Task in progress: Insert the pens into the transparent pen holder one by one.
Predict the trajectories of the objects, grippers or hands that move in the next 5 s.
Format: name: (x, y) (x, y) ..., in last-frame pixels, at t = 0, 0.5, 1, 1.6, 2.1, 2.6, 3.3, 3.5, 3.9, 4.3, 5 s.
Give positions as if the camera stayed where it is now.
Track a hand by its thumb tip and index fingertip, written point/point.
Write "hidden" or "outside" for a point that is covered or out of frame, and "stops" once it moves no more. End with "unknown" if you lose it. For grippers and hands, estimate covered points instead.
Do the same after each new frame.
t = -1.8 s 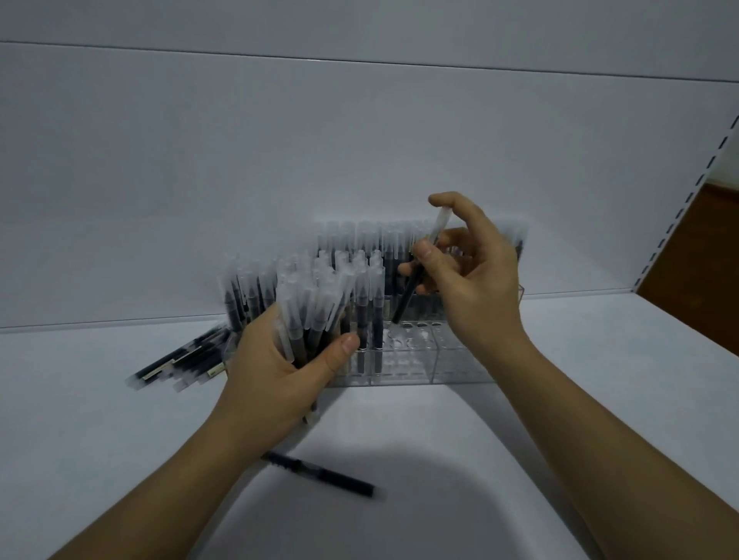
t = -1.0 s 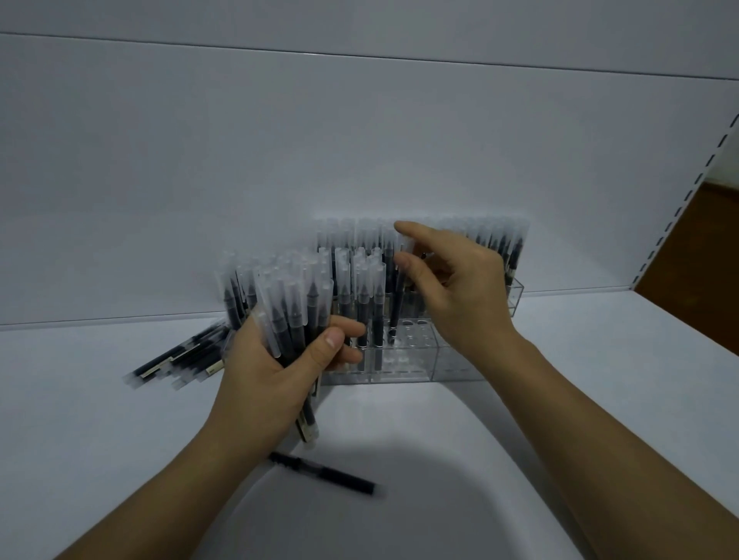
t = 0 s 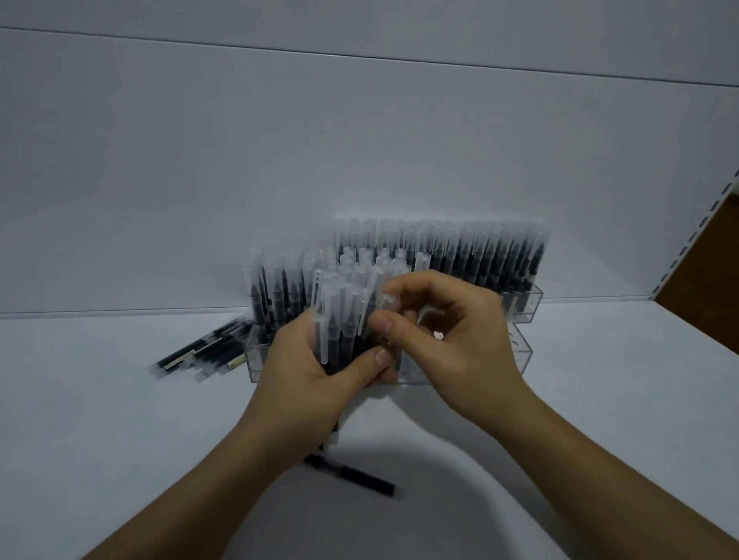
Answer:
bunch of black pens with clear caps: (343, 344) (330, 346) (321, 340) (319, 341) (288, 330) (280, 329) (317, 348) (315, 345) (302, 336) (311, 350) (330, 361)
black pen with clear cap: (367, 346) (455, 300) (448, 284) (417, 303) hidden hidden hidden hidden hidden hidden hidden
black pen with clear cap: hidden hidden (361, 356) (357, 357) (355, 342) (386, 247) (461, 277) (462, 276) (443, 291) (428, 303) (420, 314)
left hand: (382, 350)/(383, 313) (375, 345)/(368, 331) (362, 332)/(358, 320) (360, 331)/(356, 320) (330, 307)/(333, 299) (321, 303)/(331, 305) (352, 334)/(347, 362) (351, 326)/(350, 357) (316, 297)/(322, 324) (340, 313)/(333, 336) (368, 341)/(361, 338)
right hand: (374, 319)/(383, 302) (484, 233)/(479, 232) (462, 242)/(471, 231) (409, 270)/(425, 258) (385, 323)/(397, 320) (413, 300)/(426, 288) (486, 236)/(522, 213) (482, 237)/(517, 221) (448, 263)/(473, 238) (442, 268)/(446, 252) (425, 280)/(426, 266)

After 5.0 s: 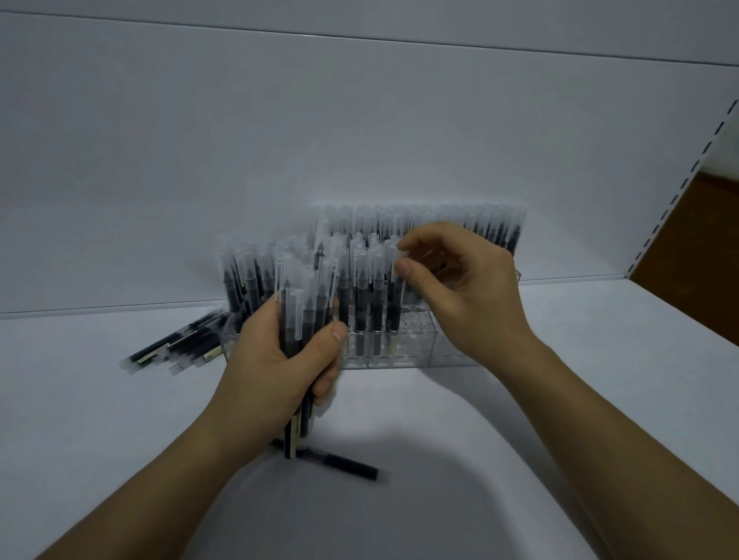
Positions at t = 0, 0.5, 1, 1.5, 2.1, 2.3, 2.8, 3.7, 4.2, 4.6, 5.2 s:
bunch of black pens with clear caps: (304, 346) (327, 370) (322, 370) (315, 379) (318, 363) (326, 345) (300, 338) (279, 325) (270, 321) (291, 332) (302, 337)
black pen with clear cap: hidden (360, 316) (425, 244) (466, 223) (445, 249) (437, 257) (418, 275) hidden hidden hidden hidden
black pen with clear cap: (326, 460) (326, 460) (326, 460) (331, 433) (349, 357) (358, 337) (339, 324) (315, 319) (332, 287) (469, 204) (465, 240)
left hand: (341, 325)/(336, 323) (369, 356)/(358, 374) (361, 352)/(354, 361) (365, 391)/(348, 377) (360, 375)/(369, 330) (351, 346)/(365, 331) (329, 319)/(342, 292) (308, 296)/(318, 283) (298, 290)/(311, 273) (321, 313)/(333, 288) (328, 324)/(337, 305)
right hand: (400, 263)/(401, 249) (401, 261)/(378, 249) (482, 206)/(471, 203) (508, 210)/(520, 202) (461, 223)/(468, 194) (448, 232)/(457, 199) (417, 248)/(435, 228) (373, 311)/(344, 294) (355, 306)/(341, 286) (504, 193)/(498, 186) (479, 205)/(498, 176)

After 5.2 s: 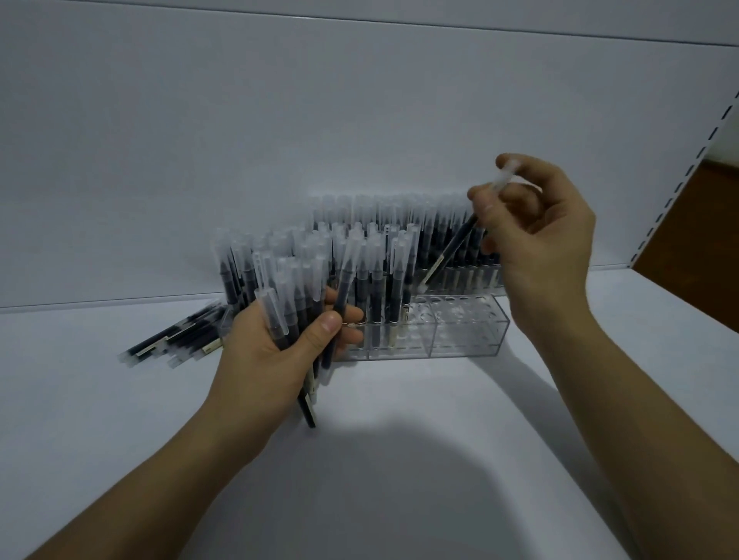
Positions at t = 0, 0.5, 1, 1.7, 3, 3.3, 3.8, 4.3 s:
black pen with clear cap: (466, 229) (437, 250) (420, 272) (413, 284) hidden hidden hidden hidden
black pen with clear cap: (339, 303) (342, 301) (359, 301) (350, 299) (440, 247) (423, 268) (410, 289) hidden
right hand: (481, 193)/(501, 163) (433, 224)/(456, 185) (436, 228)/(431, 208) (424, 245)/(419, 226) (453, 216)/(455, 184) (430, 238)/(443, 212) (416, 259)/(419, 242) (369, 285)/(379, 244)

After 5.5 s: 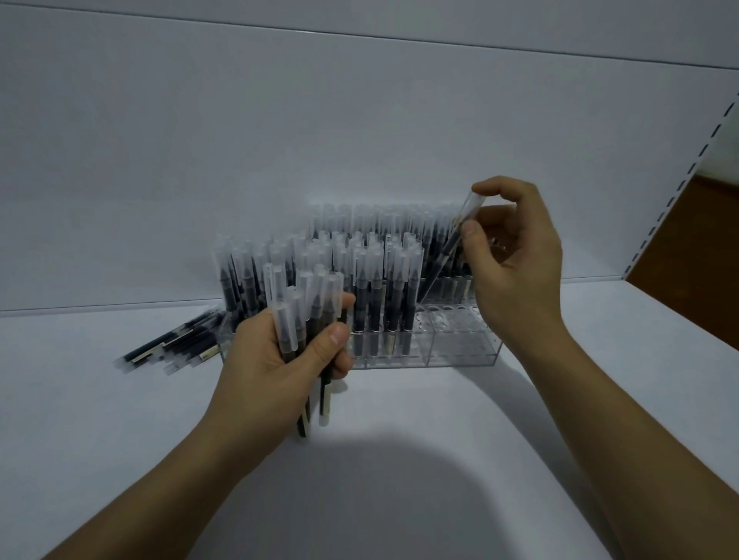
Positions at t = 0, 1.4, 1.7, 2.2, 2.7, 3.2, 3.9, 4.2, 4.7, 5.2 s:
bunch of black pens with clear caps: (309, 343) (303, 345) (293, 338) (308, 337) (306, 343) (298, 341) (309, 345) (309, 343) (310, 348) (315, 348)
black pen with clear cap: hidden (344, 348) (396, 297) (449, 260) (428, 284) (428, 281) hidden hidden hidden hidden
black pen with clear cap: hidden hidden hidden hidden (344, 329) (338, 314) (412, 299) (448, 264) (425, 292) (411, 297)
left hand: (339, 327)/(350, 299) (346, 327)/(348, 326) (316, 306)/(327, 329) (346, 328)/(342, 324) (342, 341)/(349, 321) (326, 318)/(335, 314) (343, 326)/(365, 332) (342, 323)/(351, 324) (341, 332)/(358, 322) (344, 328)/(351, 327)
right hand: (470, 224)/(476, 194) (367, 303)/(368, 268) (426, 244)/(449, 219) (465, 216)/(488, 199) (427, 250)/(439, 229) (436, 245)/(439, 238) (439, 228)/(463, 204) (466, 212)/(488, 197) (422, 252)/(436, 242) (419, 250)/(424, 245)

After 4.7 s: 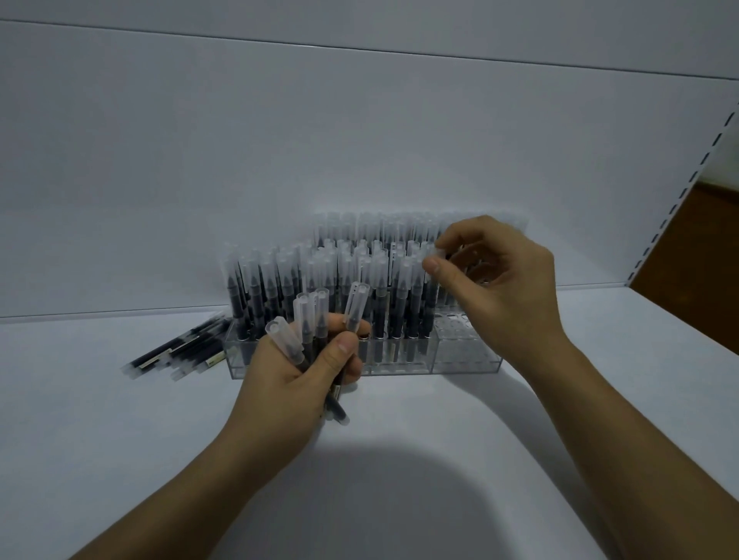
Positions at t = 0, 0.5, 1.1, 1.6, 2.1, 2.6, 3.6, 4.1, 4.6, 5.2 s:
bunch of black pens with clear caps: (316, 356) (321, 355) (312, 340) (370, 389) (370, 382) (329, 343) (308, 332) (343, 352) (352, 340) (350, 340)
black pen with clear cap: (346, 344) (348, 347) (392, 307) (486, 258) (452, 276) (440, 293) (440, 293) (440, 293) (440, 293) hidden
black pen with clear cap: hidden hidden hidden hidden hidden (340, 337) (425, 294) (488, 256) (469, 263) (442, 297)
black pen with clear cap: hidden hidden hidden hidden hidden hidden hidden (345, 353) (364, 336) (361, 335)
left hand: (347, 340)/(363, 330) (349, 336)/(357, 334) (341, 322)/(362, 327) (359, 398)/(375, 385) (362, 393)/(380, 366) (364, 329)/(382, 333) (324, 342)/(344, 338) (352, 349)/(375, 325) (355, 354)/(364, 340) (354, 350)/(358, 336)
right hand: (427, 260)/(440, 251) (424, 259)/(428, 254) (424, 257)/(441, 225) (512, 213)/(529, 199) (457, 242)/(466, 225) (457, 246)/(461, 231) (455, 234)/(467, 219) (513, 206)/(531, 193) (483, 222)/(501, 207) (442, 263)/(450, 252)

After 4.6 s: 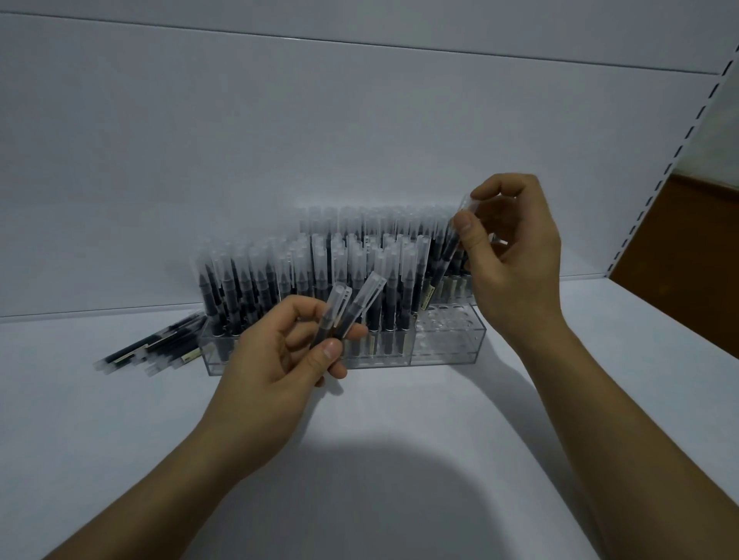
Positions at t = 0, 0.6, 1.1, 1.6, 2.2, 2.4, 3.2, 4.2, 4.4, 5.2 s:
black pen with clear cap: (447, 254) (421, 289) hidden hidden hidden hidden hidden hidden hidden hidden
black pen with clear cap: (343, 328) (340, 328) (341, 323) (348, 329) (450, 262) (452, 256) (426, 288) hidden hidden hidden
black pen with clear cap: (321, 336) (319, 335) (315, 331) (314, 336) (337, 348) (342, 345) (360, 343) (383, 319) (407, 301) (460, 251)
left hand: (334, 346)/(343, 333) (334, 342)/(337, 328) (326, 336)/(331, 320) (323, 334)/(334, 320) (341, 349)/(350, 310) (339, 351)/(358, 313) (358, 378)/(362, 361) (354, 359)/(368, 342) (360, 380)/(369, 335) (373, 390)/(368, 334)
right hand: (460, 214)/(477, 199) (421, 255)/(429, 244) (391, 270)/(391, 239) (379, 279)/(393, 252) (461, 214)/(471, 202) (468, 209)/(479, 200) (428, 246)/(437, 238) (388, 269)/(401, 245) (413, 246)/(428, 225) (470, 210)/(490, 194)

